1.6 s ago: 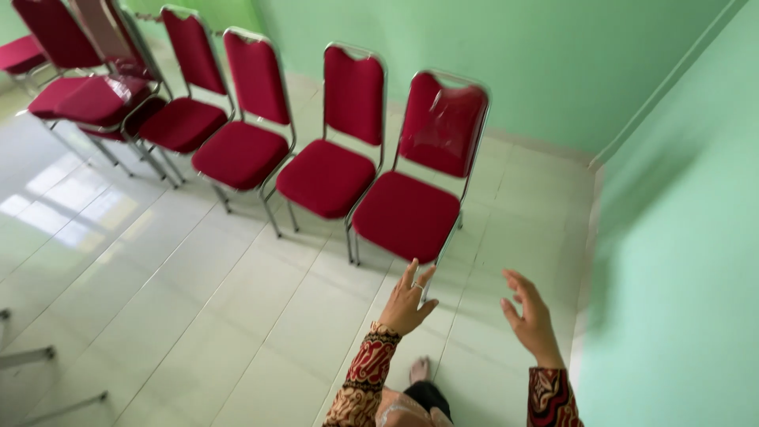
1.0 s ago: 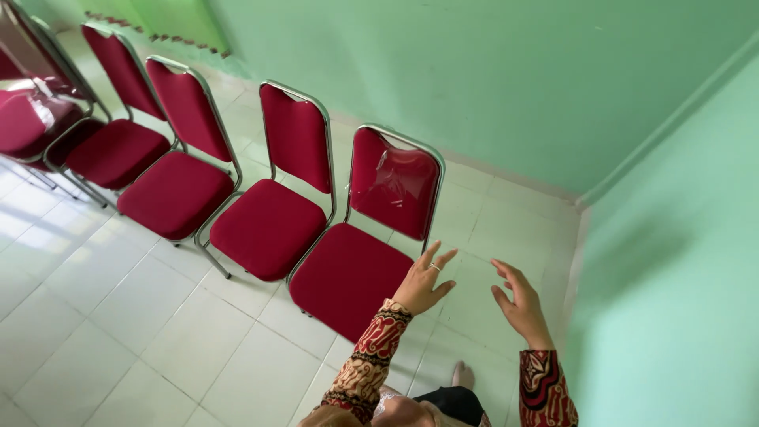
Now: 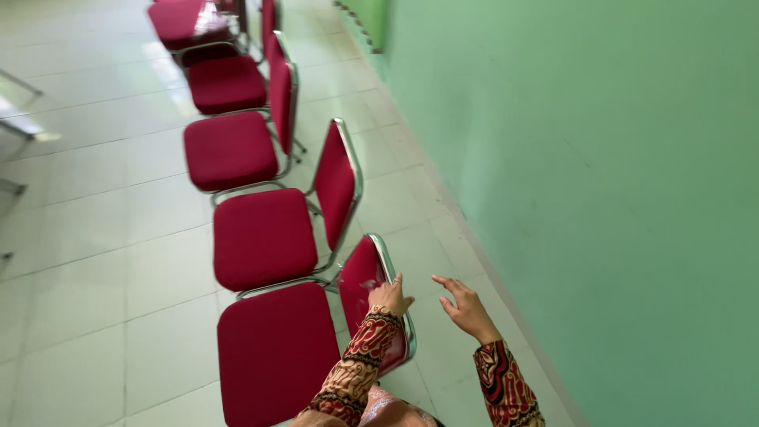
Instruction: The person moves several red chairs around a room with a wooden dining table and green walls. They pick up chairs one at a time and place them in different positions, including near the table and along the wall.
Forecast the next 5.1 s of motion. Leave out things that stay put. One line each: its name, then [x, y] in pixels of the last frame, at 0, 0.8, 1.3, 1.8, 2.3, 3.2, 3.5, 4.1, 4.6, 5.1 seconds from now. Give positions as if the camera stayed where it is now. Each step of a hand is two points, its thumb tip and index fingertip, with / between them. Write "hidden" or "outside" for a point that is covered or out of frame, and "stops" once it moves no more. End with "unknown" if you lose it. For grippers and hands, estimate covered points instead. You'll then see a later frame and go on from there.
red chair with plastic-covered backrest: [318, 332] [390, 284] [423, 283] [462, 254] [485, 253] [535, 208] [512, 188] [482, 157] [460, 114] [465, 98]
left hand: [412, 301]/[396, 271] [446, 291]/[420, 290] [462, 300]/[446, 284] [507, 286]/[490, 268] [546, 302]/[532, 283] [582, 281]/[573, 258] [527, 263]/[529, 242] [478, 202]/[477, 197] [447, 146]/[451, 139] [464, 131]/[464, 126]
right hand: [439, 297]/[432, 275] [425, 255]/[416, 251] [455, 252]/[450, 251] [509, 241]/[502, 238] [544, 253]/[534, 250] [591, 237]/[584, 228] [555, 227]/[551, 220] [511, 200]/[510, 190] [482, 141]/[481, 135] [488, 120]/[488, 112]

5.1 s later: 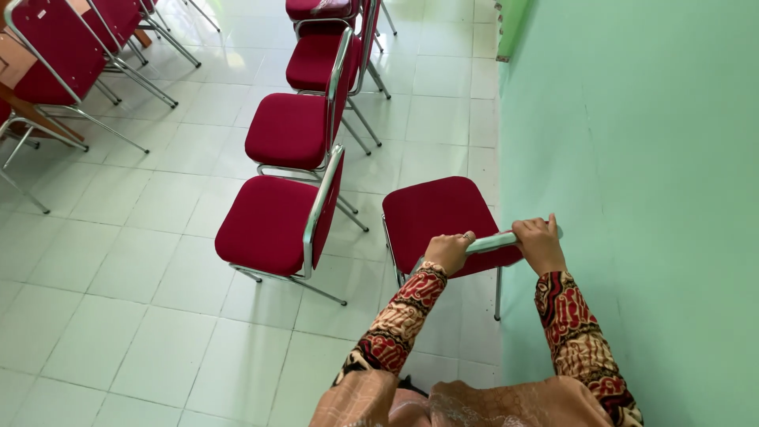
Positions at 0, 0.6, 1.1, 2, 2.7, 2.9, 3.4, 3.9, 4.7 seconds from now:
red chair with plastic-covered backrest: [453, 229] [466, 216] [466, 203] [470, 171] [473, 122] [472, 95] [458, 48] [470, 8] outside
left hand: [464, 246]/[469, 238] [469, 234]/[476, 227] [470, 215]/[476, 209] [478, 193]/[482, 186] [464, 147]/[471, 143] [461, 112]/[465, 104] [467, 57]/[469, 52] [469, 15]/[471, 6] [488, 0]/outside
right hand: [513, 240]/[516, 230] [521, 236]/[525, 229] [527, 221]/[529, 214] [530, 189]/[533, 181] [517, 148]/[514, 144] [513, 111]/[511, 104] [510, 51]/[511, 42] [508, 7]/[508, 1] outside

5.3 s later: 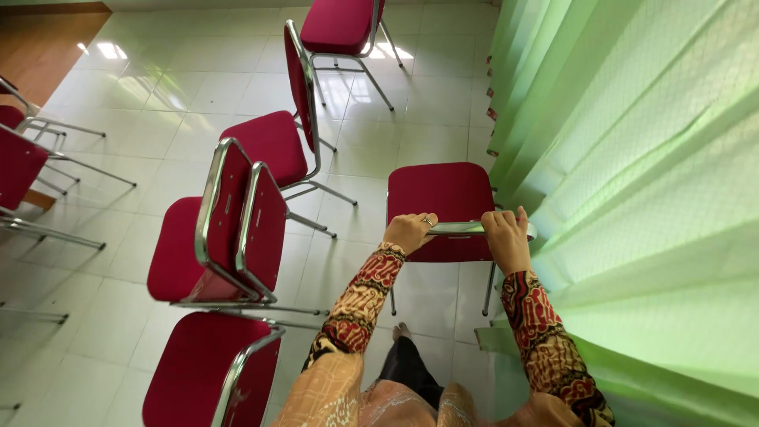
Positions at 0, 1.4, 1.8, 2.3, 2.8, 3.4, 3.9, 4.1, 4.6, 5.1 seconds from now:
red chair with plastic-covered backrest: [448, 219] [414, 201] [413, 186] [414, 139] [400, 116] [422, 99] [427, 87] [431, 78] [428, 58] [444, 38]
left hand: [436, 234]/[430, 220] [413, 184]/[398, 174] [421, 174]/[406, 162] [433, 104]/[429, 82] [375, 102]/[370, 82] [439, 88]/[424, 79] [436, 91]/[423, 80] [423, 78]/[415, 66] [434, 39]/[420, 32] [440, 4]/[426, 4]
right hand: [490, 223]/[487, 221] [449, 176]/[454, 159] [451, 163]/[458, 146] [449, 128]/[466, 112] [401, 107]/[408, 92] [466, 74]/[469, 57] [469, 82]/[474, 69] [452, 78]/[460, 65] [462, 41]/[469, 24] [468, 11]/outside

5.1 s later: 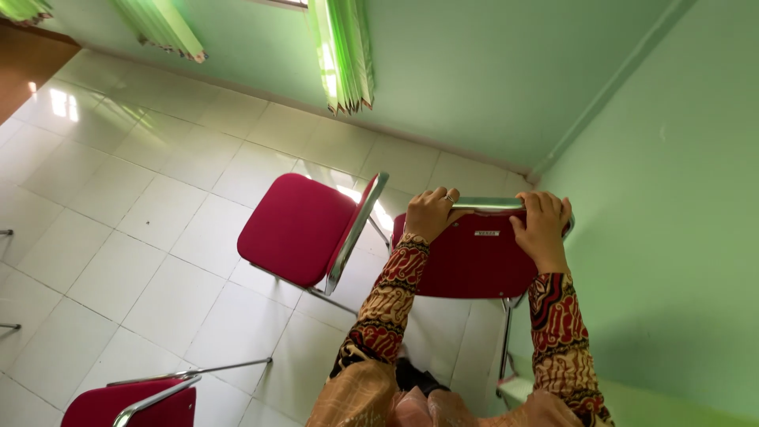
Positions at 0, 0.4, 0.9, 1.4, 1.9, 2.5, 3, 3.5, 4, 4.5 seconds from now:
red chair with plastic-covered backrest: [467, 255] [484, 223] [474, 162] [432, 73] [412, 71] [418, 48] [395, 45] [386, 53] [371, 41] [307, 60]
left hand: [471, 212]/[452, 198] [492, 178]/[470, 163] [462, 108]/[444, 105] [400, 45]/[380, 48] [374, 42]/[358, 47] [374, 37]/[358, 46] [404, 46]/[389, 55] [401, 41]/[387, 50] [358, 50]/[338, 56] [333, 60]/[318, 73]
right hand: [511, 218]/[519, 198] [533, 174]/[538, 170] [492, 109]/[496, 100] [419, 28]/[421, 21] [392, 24]/[393, 20] outside [406, 19]/[405, 9] [407, 25]/[399, 10] [375, 23]/[372, 7] [325, 30]/[321, 21]

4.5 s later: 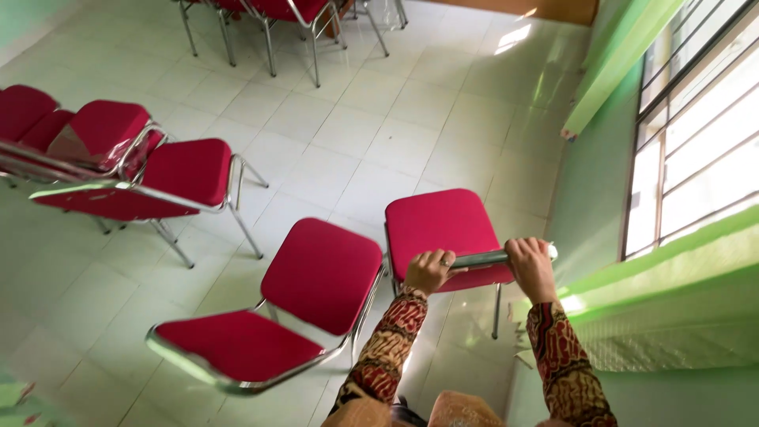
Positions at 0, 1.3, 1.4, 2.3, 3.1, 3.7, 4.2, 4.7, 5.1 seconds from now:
red chair with plastic-covered backrest: [451, 241] [479, 144] [490, 141] [428, 133] [379, 102] [366, 89] [346, 83] [312, 98] [280, 75]
left hand: [466, 270]/[447, 255] [502, 116]/[483, 114] [519, 110]/[501, 106] [413, 97]/[398, 93] [381, 76]/[372, 85] [374, 48]/[363, 53] [342, 62]/[332, 54] [291, 94]/[283, 90] [267, 85]/[257, 84]
right hand: [504, 256]/[508, 249] [524, 106]/[527, 90] [541, 110]/[547, 94] [442, 108]/[448, 92] [391, 53]/[377, 45] [372, 39]/[359, 29] [368, 56]/[366, 40] [321, 88]/[322, 76] [285, 65]/[276, 52]

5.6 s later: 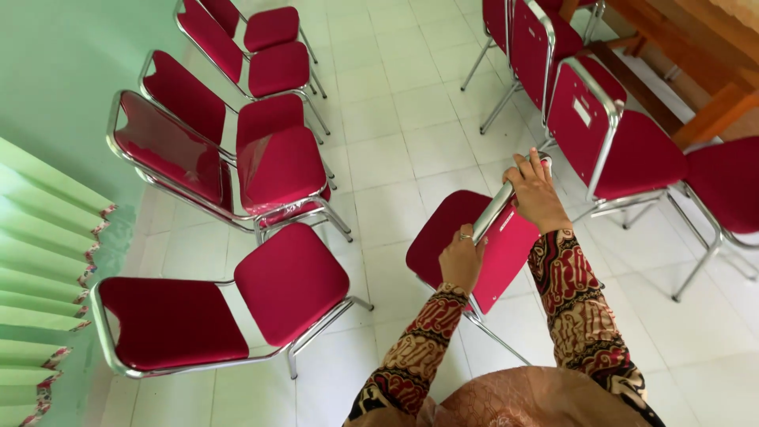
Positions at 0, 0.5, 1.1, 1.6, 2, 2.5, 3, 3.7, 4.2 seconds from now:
red chair with plastic-covered backrest: [477, 247] [489, 228] [471, 183] [473, 167] [467, 170] [451, 201] [448, 249] [466, 310] [534, 346]
left hand: [486, 238]/[470, 233] [513, 191]/[499, 188] [484, 145]/[476, 137] [473, 133]/[470, 123] [464, 151]/[456, 139] [446, 225]/[438, 214] [426, 302]/[446, 282] [467, 376]/[477, 350] outside/[554, 422]
right hand: [516, 201]/[508, 181] [534, 160]/[526, 141] [516, 131]/[517, 105] [512, 144]/[526, 122] [499, 162]/[518, 148] [506, 232]/[499, 225] [493, 309]/[486, 295] [542, 362]/[531, 347] outside/[627, 416]

